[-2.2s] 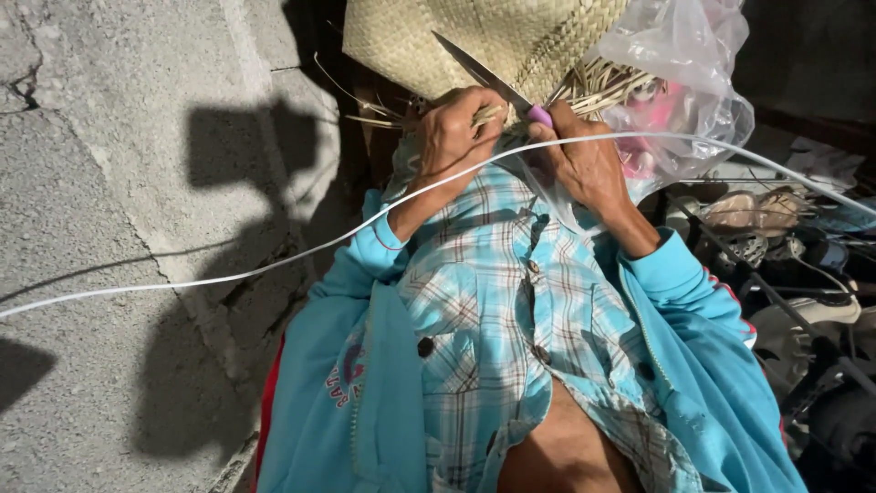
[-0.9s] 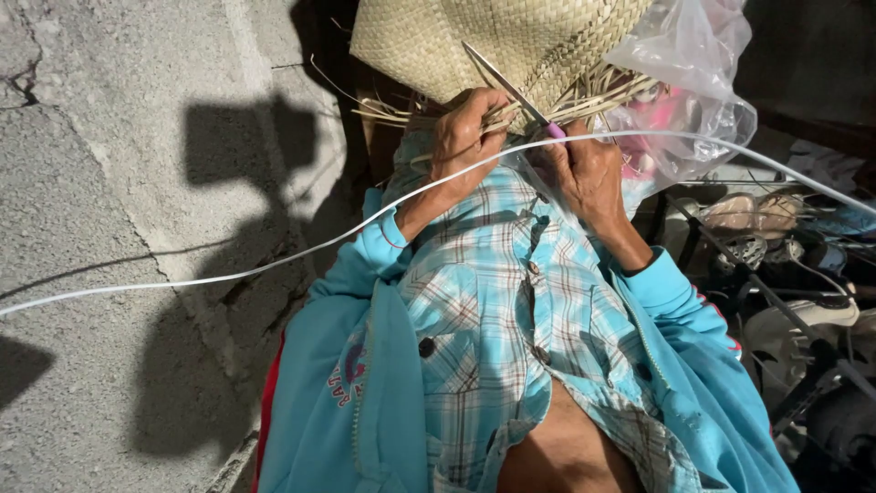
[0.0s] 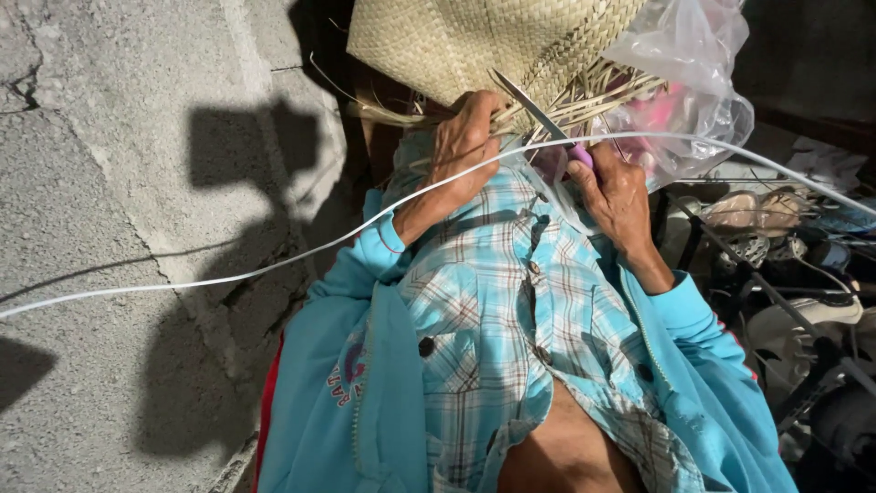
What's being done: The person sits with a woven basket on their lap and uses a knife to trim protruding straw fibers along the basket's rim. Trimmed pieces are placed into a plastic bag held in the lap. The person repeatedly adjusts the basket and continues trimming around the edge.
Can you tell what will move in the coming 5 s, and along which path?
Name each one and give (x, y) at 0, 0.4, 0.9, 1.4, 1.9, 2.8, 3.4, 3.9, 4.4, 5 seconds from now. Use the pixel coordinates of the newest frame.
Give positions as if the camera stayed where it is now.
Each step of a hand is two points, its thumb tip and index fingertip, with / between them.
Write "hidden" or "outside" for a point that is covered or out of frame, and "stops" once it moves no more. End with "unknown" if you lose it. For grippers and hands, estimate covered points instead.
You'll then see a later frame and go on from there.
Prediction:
woven straw basket: (486, 47) (489, 44) (491, 45) (491, 46) (491, 42) (494, 47) (505, 21) stops
knife with purple handle: (554, 130) (554, 128) (546, 133) (535, 140) (532, 139) (528, 141) (515, 116) (747, 120) (746, 113) (651, 99)
bunch of straw fiber ends: (504, 120) (503, 119) (502, 122) (497, 124) (493, 127) (484, 122) (552, 161) (659, 73) (704, 29) hidden
left hand: (491, 139)/(503, 109) (492, 141)/(502, 114) (489, 140)/(501, 121) (489, 136)/(499, 120) (488, 140)/(494, 110) (482, 132)/(487, 116) (556, 161)/(572, 150) (674, 46)/(680, 75) (684, 60)/(708, 45) (589, 147)/(597, 149)
right hand: (574, 166)/(587, 172) (573, 165)/(589, 178) (566, 166)/(585, 177) (553, 175)/(572, 173) (552, 177)/(570, 175) (545, 176)/(562, 174) (555, 165)/(569, 170) (730, 164)/(738, 166) (721, 155)/(735, 144) (604, 144)/(606, 148)

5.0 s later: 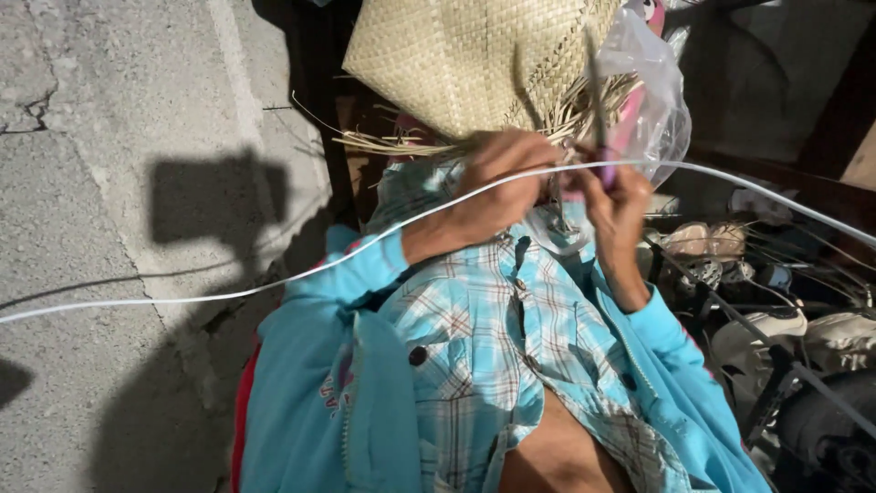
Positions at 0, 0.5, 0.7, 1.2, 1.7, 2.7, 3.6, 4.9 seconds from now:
woven straw basket: (472, 62) (449, 59) (458, 28) outside outside outside (490, 23) (481, 38)
knife with purple handle: (601, 130) (561, 70) (578, 33) outside outside (593, 20) (538, 98) (526, 117)
left hand: (552, 172)/(559, 173) (476, 147)/(456, 123) (493, 110)/(463, 90) (510, 72)/(477, 41) (519, 51)/(479, 10) (508, 27)/(504, 33) (513, 94)/(510, 102) (515, 121)/(515, 121)
right hand: (564, 168)/(567, 172) (523, 102)/(537, 111) (538, 53)/(563, 70) (566, 1)/outside (549, 23)/outside (564, 73)/(563, 62) (545, 161)/(554, 127) (535, 165)/(532, 147)

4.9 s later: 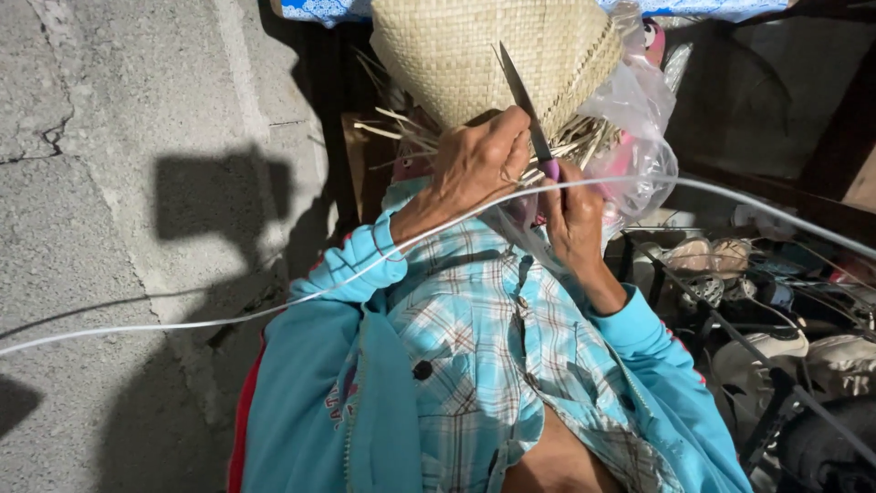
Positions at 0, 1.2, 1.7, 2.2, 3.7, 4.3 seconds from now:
knife with purple handle: (535, 133) (521, 111) (524, 115) (509, 95) (514, 129) (513, 128)
left hand: (525, 137)/(524, 138) (500, 120)/(503, 112) (500, 121)/(509, 119) (517, 121)/(517, 122) (501, 124)/(498, 120) (501, 124)/(497, 117)
right hand: (544, 180)/(541, 162) (537, 156)/(532, 149) (537, 160)/(535, 151) (527, 142)/(529, 142) (522, 168)/(528, 158) (520, 168)/(525, 156)

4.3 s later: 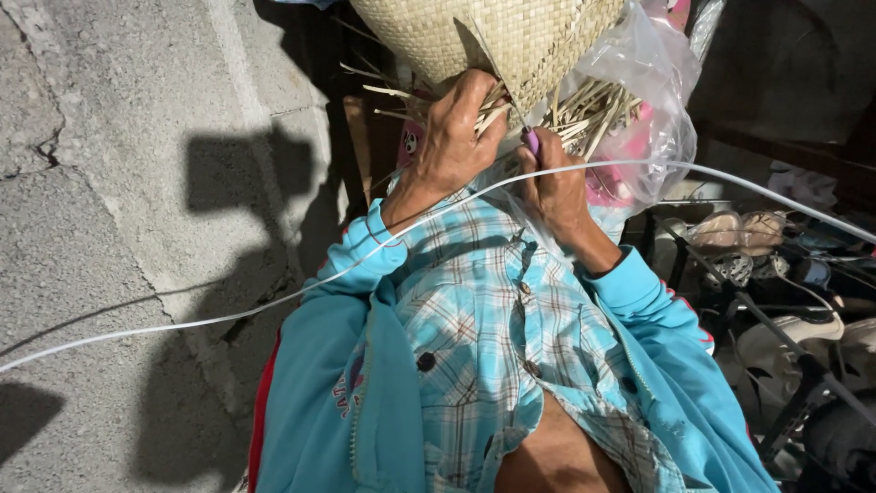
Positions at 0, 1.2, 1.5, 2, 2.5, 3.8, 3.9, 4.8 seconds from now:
woven straw basket: (486, 41) (470, 41) (470, 41) (470, 41) (460, 54) (480, 67) (479, 68) (468, 69)
knife with purple handle: (515, 107) (573, 75) (649, 86) (668, 93) (603, 84) (561, 130) (548, 136) (520, 130)
left hand: (500, 104)/(495, 97) (546, 131)/(536, 147) (624, 179)/(627, 194) (647, 138)/(650, 82) (525, 143)/(508, 107) (502, 145)/(502, 147) (498, 146)/(499, 149) (498, 128)/(496, 136)
right hand: (523, 149)/(529, 136) (580, 125)/(576, 134) (643, 138)/(635, 142) (650, 145)/(650, 158) (576, 130)/(580, 127) (560, 180)/(568, 177) (557, 186)/(562, 184) (539, 169)/(548, 174)

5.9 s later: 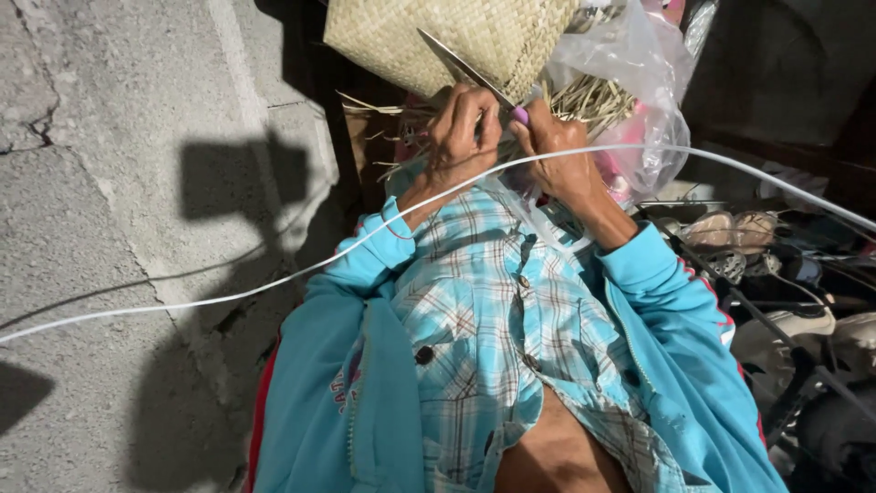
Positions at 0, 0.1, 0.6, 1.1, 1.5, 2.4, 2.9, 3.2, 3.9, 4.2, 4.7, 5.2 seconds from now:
woven straw basket: (449, 44) (455, 49) (455, 49) (455, 49) (455, 49) (417, 76) (424, 80) (433, 81) (434, 67) (439, 60) (437, 82) (418, 99)
knife with purple handle: (490, 89) (466, 80) (599, 85) (645, 81) (642, 92) (547, 88) (560, 85) (571, 93) (576, 99) (581, 91) (589, 80) (593, 66)
left hand: (495, 108)/(495, 110) (514, 117)/(512, 113) (541, 209)/(569, 213) (628, 138)/(637, 136) (616, 152)/(625, 88) (478, 118)/(481, 109) (494, 121)/(498, 106) (494, 125)/(496, 120) (504, 139)/(504, 136) (515, 144)/(519, 136) (521, 151)/(521, 132) (525, 178)/(519, 136)
right hand: (509, 129)/(525, 127) (503, 136)/(520, 123) (607, 135)/(606, 146) (644, 134)/(651, 144) (614, 129)/(619, 142) (499, 116)/(526, 129) (516, 104)/(532, 118) (522, 116)/(551, 112) (528, 124)/(540, 120) (529, 134)/(545, 111) (527, 107)/(558, 117) (541, 105)/(577, 101)

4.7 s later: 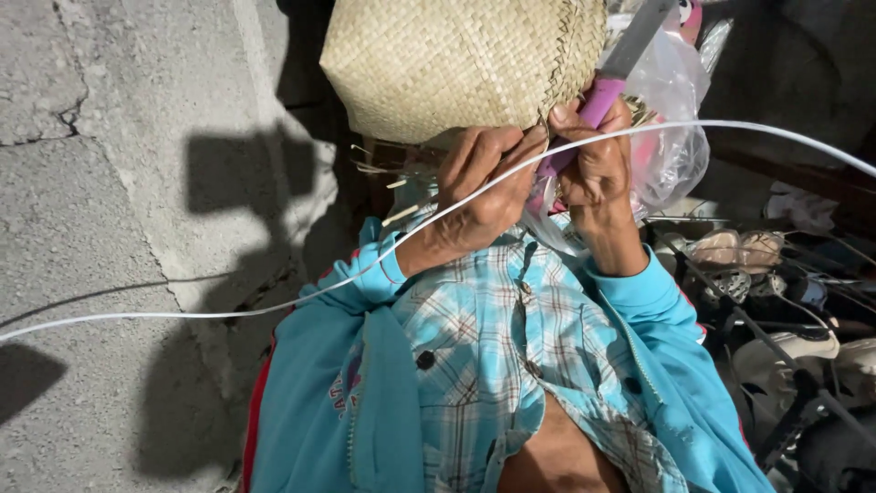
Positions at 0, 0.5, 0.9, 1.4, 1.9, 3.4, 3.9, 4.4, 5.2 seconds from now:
woven straw basket: (465, 68) (457, 73) (440, 100) (431, 133) (425, 143) (432, 138) stops
knife with purple handle: (609, 82) (614, 69) (603, 29) (583, 32) (570, 155) (507, 139) (557, 85) (550, 107) (599, 85)
left hand: (538, 149)/(540, 130) (541, 177)/(537, 134) (535, 82)/outside (492, 114)/(501, 53) (461, 92)/(424, 58) (500, 114)/(455, 104) (494, 115)/(451, 107) (492, 127)/(496, 65) (480, 123)/(501, 56)
right hand: (545, 107)/(576, 119) (559, 105)/(595, 103) (542, 96)/(597, 122) (555, 70)/(545, 62) (577, 187)/(597, 142) (513, 157)/(517, 139) (519, 127)/(526, 138) (514, 150)/(525, 153) (563, 118)/(560, 115)

